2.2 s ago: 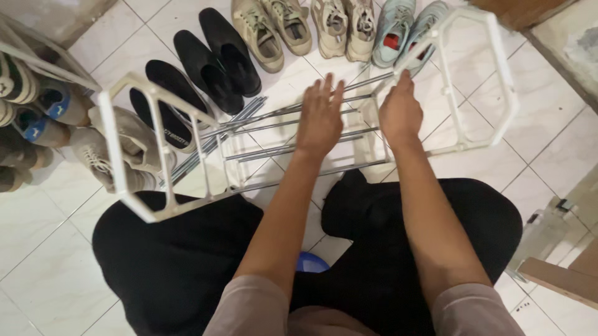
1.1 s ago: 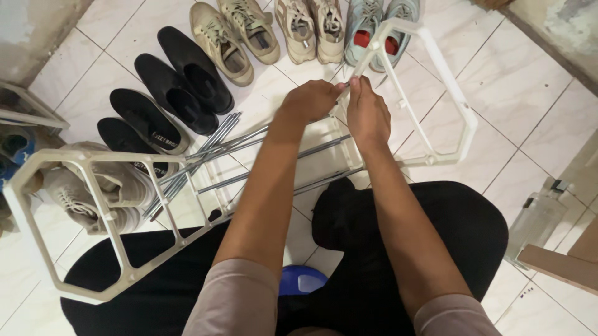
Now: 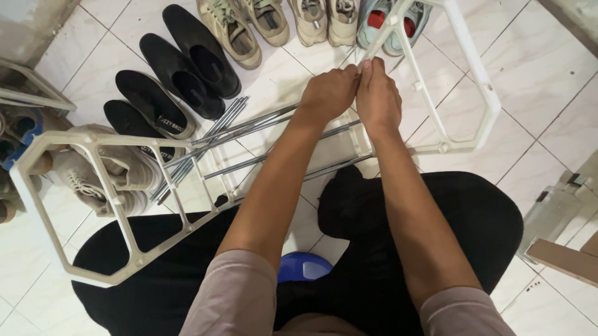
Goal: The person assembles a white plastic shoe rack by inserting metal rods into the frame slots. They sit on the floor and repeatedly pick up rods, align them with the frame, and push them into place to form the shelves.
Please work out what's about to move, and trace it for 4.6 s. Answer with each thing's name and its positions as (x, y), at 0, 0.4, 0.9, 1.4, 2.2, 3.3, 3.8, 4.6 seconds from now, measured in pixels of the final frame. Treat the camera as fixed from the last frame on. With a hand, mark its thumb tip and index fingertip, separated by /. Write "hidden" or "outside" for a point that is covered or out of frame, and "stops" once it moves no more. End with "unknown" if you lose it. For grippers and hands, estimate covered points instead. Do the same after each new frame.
white plastic shoe rack: (271, 151) (275, 143) (281, 138) (289, 133) (297, 135) (282, 136) (261, 144) (315, 90)
metal rod: (276, 114) (278, 110) (274, 116) (288, 120) (237, 197) (155, 244) (133, 251) (153, 220)
left hand: (358, 78)/(348, 81) (358, 83)/(355, 80) (331, 104)/(318, 101) (261, 132)/(249, 133) (220, 230)/(211, 229) (164, 244)/(156, 251) (131, 252)/(131, 257) (147, 230)/(150, 232)
right hand: (368, 61)/(365, 69) (371, 52)/(378, 48) (346, 84)/(353, 80) (329, 116)/(344, 113) (264, 160)/(267, 146) (220, 201)/(225, 195) (164, 220)/(179, 210) (241, 146)/(256, 147)

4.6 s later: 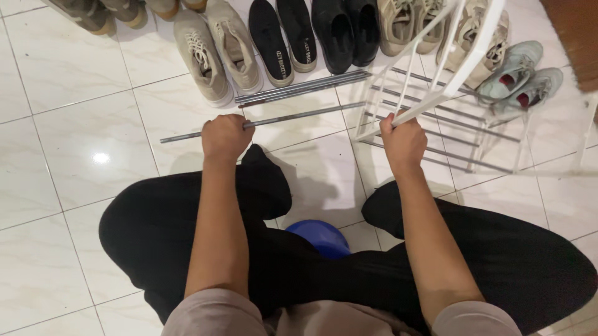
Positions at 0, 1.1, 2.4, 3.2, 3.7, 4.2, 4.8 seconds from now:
white plastic shoe rack: (448, 112) (459, 129) stops
metal rod: (264, 122) (306, 118) (293, 115) (297, 110) (299, 104) stops
left hand: (248, 126)/(244, 130) (271, 130)/(265, 127) (250, 126)/(248, 124) (255, 125)/(250, 121) (278, 132)/(273, 130) (344, 143)/(340, 132) (370, 158)/(369, 143)
right hand: (389, 115)/(395, 123) (342, 117)/(339, 109) (327, 110)/(325, 106) (323, 109)/(323, 102) (315, 147)/(317, 140) (360, 161)/(362, 155) (406, 164)/(411, 146)

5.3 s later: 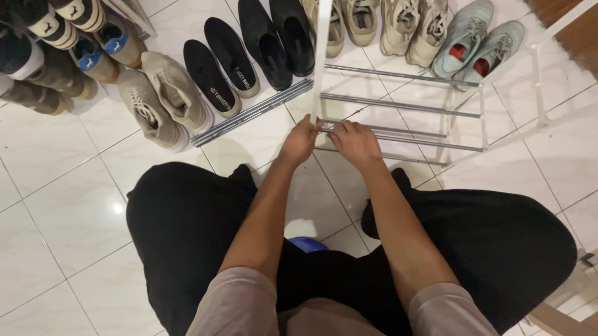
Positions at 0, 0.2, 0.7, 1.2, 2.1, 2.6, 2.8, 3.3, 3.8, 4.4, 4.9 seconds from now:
white plastic shoe rack: (402, 107) (392, 110) (391, 106) (389, 111) (391, 125) (391, 129) (389, 129) (393, 124) (393, 118) (393, 125) (390, 124)
left hand: (319, 124)/(314, 125) (311, 120)/(302, 117) (307, 111)/(301, 112) (306, 109)/(303, 110) (307, 117)/(297, 116) (306, 117)/(298, 127) (306, 117)/(298, 127) (313, 112)/(298, 112) (311, 108)/(311, 118) (306, 113)/(307, 121) (303, 111)/(307, 121)
right hand: (330, 136)/(338, 133) (319, 137)/(328, 134) (310, 125)/(320, 127) (307, 121)/(315, 129) (311, 136)/(314, 149) (308, 141)/(310, 143) (306, 139)/(316, 141) (318, 135)/(322, 137) (316, 130)/(323, 130) (314, 131)/(322, 138) (311, 132)/(320, 129)

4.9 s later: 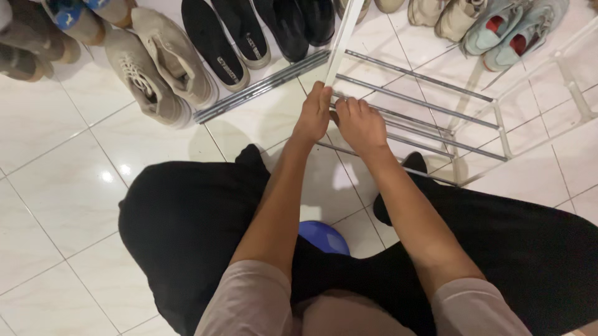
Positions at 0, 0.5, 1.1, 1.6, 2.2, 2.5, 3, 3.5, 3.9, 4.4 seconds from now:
right hand: (333, 110)/(345, 107) (335, 106)/(337, 117) (354, 113)/(359, 104) (350, 113)/(372, 115) (354, 110)/(379, 124) (349, 111)/(351, 102) (339, 108)/(344, 111) (333, 104)/(345, 116) (352, 111)/(353, 103) (344, 108)/(353, 99)

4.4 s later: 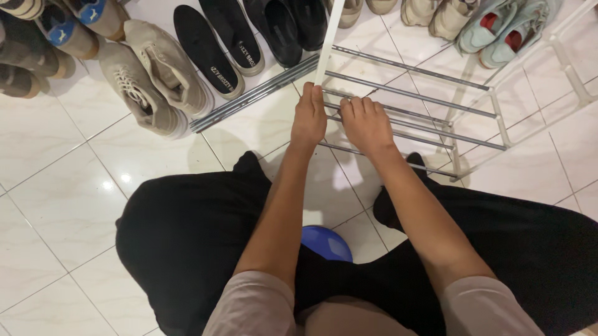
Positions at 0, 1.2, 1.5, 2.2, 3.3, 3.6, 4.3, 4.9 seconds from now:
white plastic shoe rack: (411, 95) (407, 108) (405, 113) (387, 100) (367, 91) stops
left hand: (316, 86)/(320, 95) (318, 97)/(313, 99) (318, 96)/(314, 100) (291, 81)/(291, 80) (424, 132)/(432, 120) (435, 135)/(423, 133) (442, 151)/(442, 137) (434, 148)/(433, 145)
right hand: (339, 113)/(348, 104) (323, 116)/(327, 120) (319, 116)/(322, 119) (336, 117)/(350, 105) (505, 108)/(471, 114) (498, 112)/(469, 126) (499, 119)/(469, 129) (500, 122)/(467, 133)

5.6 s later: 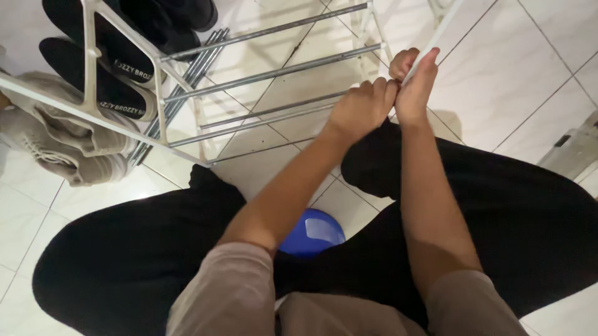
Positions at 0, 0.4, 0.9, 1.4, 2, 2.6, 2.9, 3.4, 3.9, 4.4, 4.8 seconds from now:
white plastic shoe rack: (271, 79) (280, 69) (278, 73) (275, 80) (273, 106) (277, 90) (289, 86) (290, 90) (272, 96) (270, 104) (274, 97)
left hand: (382, 98)/(383, 92) (405, 97)/(384, 94) (378, 100)/(379, 97) (383, 111)/(384, 109) (392, 96)/(394, 88) (392, 85)/(385, 83) (399, 89)/(399, 73) (213, 144)/(166, 146) (180, 120)/(203, 127) (170, 119)/(194, 130) (184, 126)/(208, 141)
right hand: (440, 48)/(410, 72) (442, 39)/(412, 70) (448, 48)/(422, 75) (450, 67)/(421, 84) (454, 71)/(422, 76) (459, 32)/(427, 54) (479, 19)/(443, 41) (433, 20)/outside (226, 138)/(222, 136) (235, 144)/(238, 142) (239, 145)/(256, 143)

